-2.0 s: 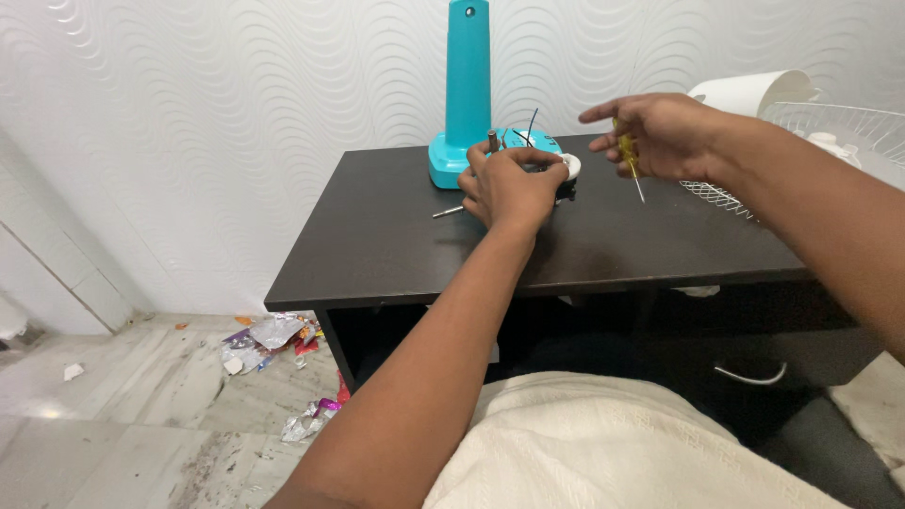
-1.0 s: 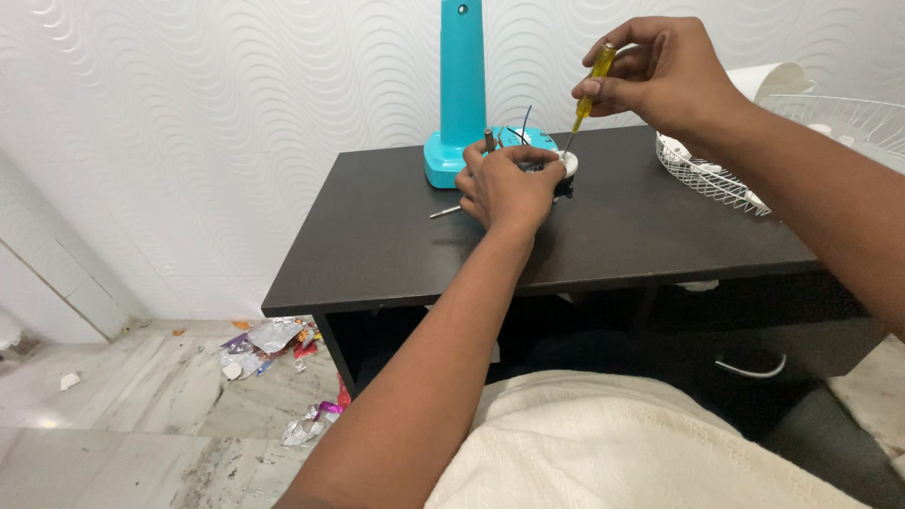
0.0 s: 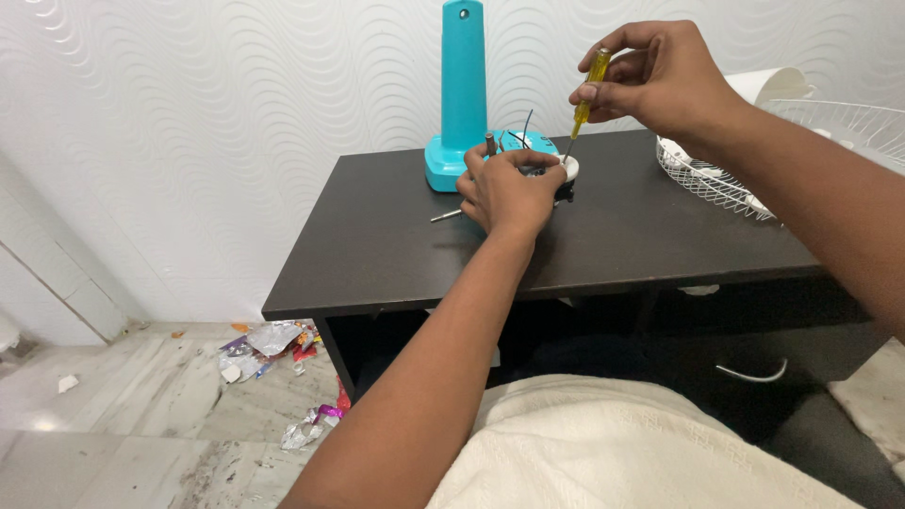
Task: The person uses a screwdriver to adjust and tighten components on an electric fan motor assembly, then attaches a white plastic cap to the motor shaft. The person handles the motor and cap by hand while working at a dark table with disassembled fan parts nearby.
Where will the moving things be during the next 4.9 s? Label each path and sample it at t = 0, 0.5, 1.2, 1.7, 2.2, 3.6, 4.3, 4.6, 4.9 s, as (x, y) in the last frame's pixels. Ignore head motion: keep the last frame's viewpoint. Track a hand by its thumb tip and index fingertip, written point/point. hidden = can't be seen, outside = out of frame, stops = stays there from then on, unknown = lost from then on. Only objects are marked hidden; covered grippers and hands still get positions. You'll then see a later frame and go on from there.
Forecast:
yellow-handled screwdriver: (584, 105) (576, 108) (566, 109) (565, 104) (565, 106) (571, 112) (562, 112) (568, 111) (577, 103)
left hand: (565, 175)/(555, 171) (565, 176)/(555, 171) (565, 174)/(555, 167) (566, 169)/(558, 161) (565, 173)/(557, 166) (593, 114)/(566, 111) (575, 125)/(561, 103) (576, 126)/(564, 104) (545, 93)/(546, 124)
right hand: (586, 92)/(588, 71) (574, 99)/(580, 63) (570, 66)/(566, 56) (571, 73)/(565, 56) (574, 65)/(564, 61) (554, 82)/(597, 70) (567, 85)/(566, 71) (576, 83)/(591, 68) (596, 82)/(587, 63)

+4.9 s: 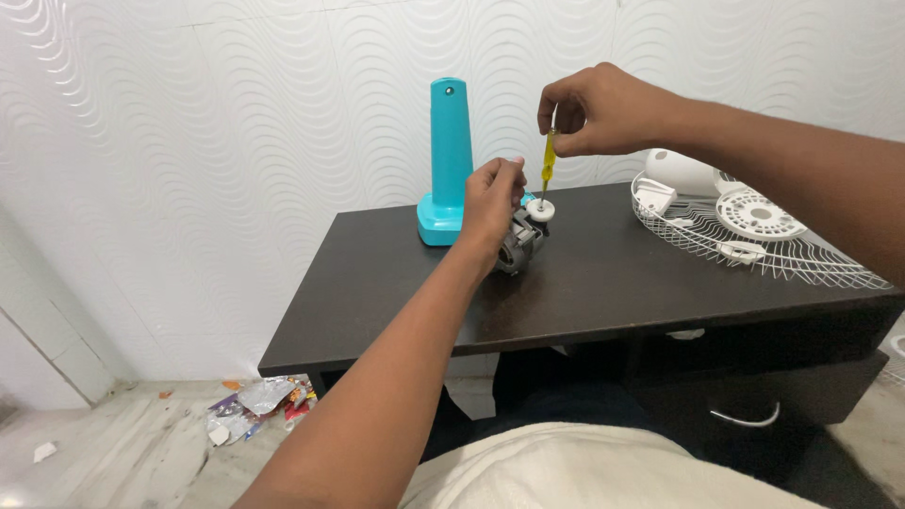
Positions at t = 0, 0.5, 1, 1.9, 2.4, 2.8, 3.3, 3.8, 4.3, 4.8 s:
yellow-handled screwdriver: (549, 165) (561, 171) (561, 174) (559, 175) (574, 187) (564, 188) (560, 185) (556, 180) (553, 187) (622, 239)
left hand: (520, 157)/(522, 184) (506, 152)/(507, 194) (508, 153)/(510, 196) (515, 150)/(515, 198) (542, 153)/(533, 204) (519, 155)/(508, 202) (542, 257)/(496, 213) (536, 260)/(496, 213) (536, 260)/(497, 212) (532, 239)/(496, 209)
right hand: (564, 148)/(555, 132) (551, 152)/(579, 150) (556, 196)/(563, 159) (562, 191)/(564, 184) (575, 207)/(575, 192) (570, 197)/(565, 192) (566, 202)/(561, 186) (552, 205)/(561, 194) (557, 197)/(565, 189) (616, 245)/(615, 230)

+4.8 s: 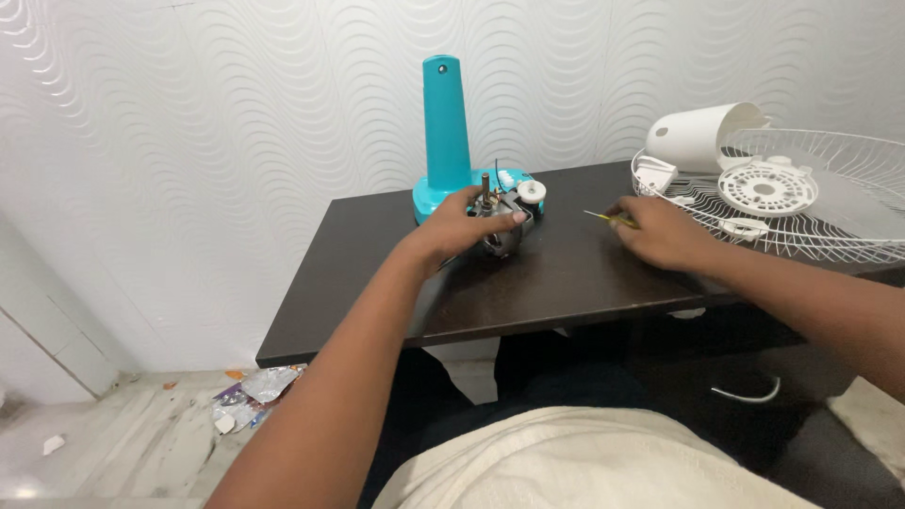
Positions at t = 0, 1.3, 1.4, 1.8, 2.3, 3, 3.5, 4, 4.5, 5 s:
yellow-handled screwdriver: (615, 221) (620, 235) (620, 235) (629, 238) stops
metal fan motor assembly: (499, 223) (514, 237) (513, 239) (504, 245) (493, 237) (493, 234) (493, 236) (486, 243) (491, 239) (498, 237)
round white perforated plastic motor cap: (766, 188) (766, 188) (766, 188) (766, 188) (752, 191) (757, 186) (788, 115) (619, 180) (600, 226) (575, 236)
left hand: (524, 224)/(488, 194) (534, 211)/(514, 214) (535, 208)/(514, 212) (533, 201)/(508, 208) (499, 239)/(484, 179) (432, 172)/(459, 176) (471, 203)/(466, 204) (468, 204)/(456, 224) (476, 211)/(443, 204) (505, 268)/(497, 199)
right hand: (609, 226)/(609, 211) (615, 246)/(616, 225) (615, 246)/(618, 225) (613, 231)/(621, 204) (737, 213)/(770, 177) (749, 216)/(781, 185) (808, 128)/(824, 138) (659, 171)/(648, 167) (613, 204)/(609, 188) (567, 244)/(555, 220)

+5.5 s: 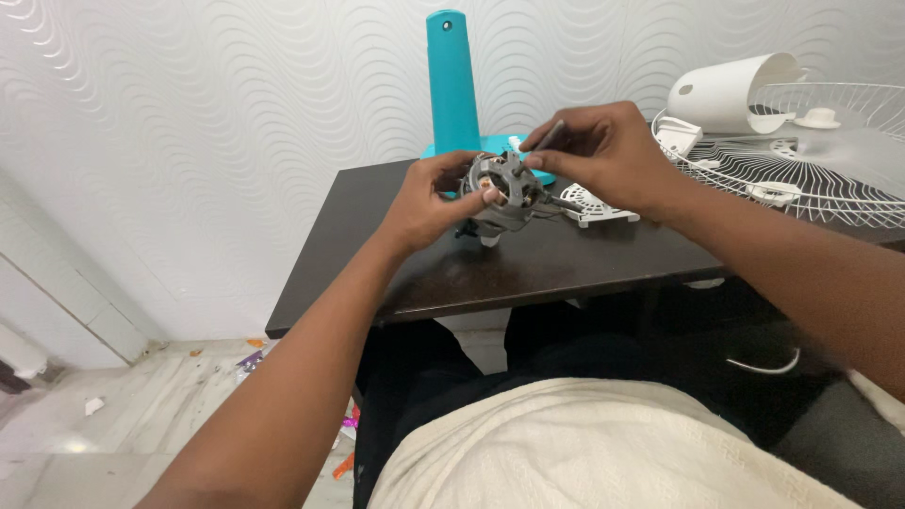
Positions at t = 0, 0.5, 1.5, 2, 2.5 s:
metal fan motor assembly: (499, 194) (488, 195) (472, 187) (474, 186) (482, 189)
round white perforated plastic motor cap: (595, 204) (595, 204) (582, 202) (549, 78) (510, 107)
left hand: (494, 197)/(489, 160) (503, 220)/(484, 166) (500, 213)/(455, 155) (502, 214)/(460, 154) (509, 220)/(447, 132)
right hand: (535, 168)/(528, 154) (524, 160)/(523, 137) (574, 207)/(594, 181) (559, 71)/(548, 56) (522, 108)/(501, 79)

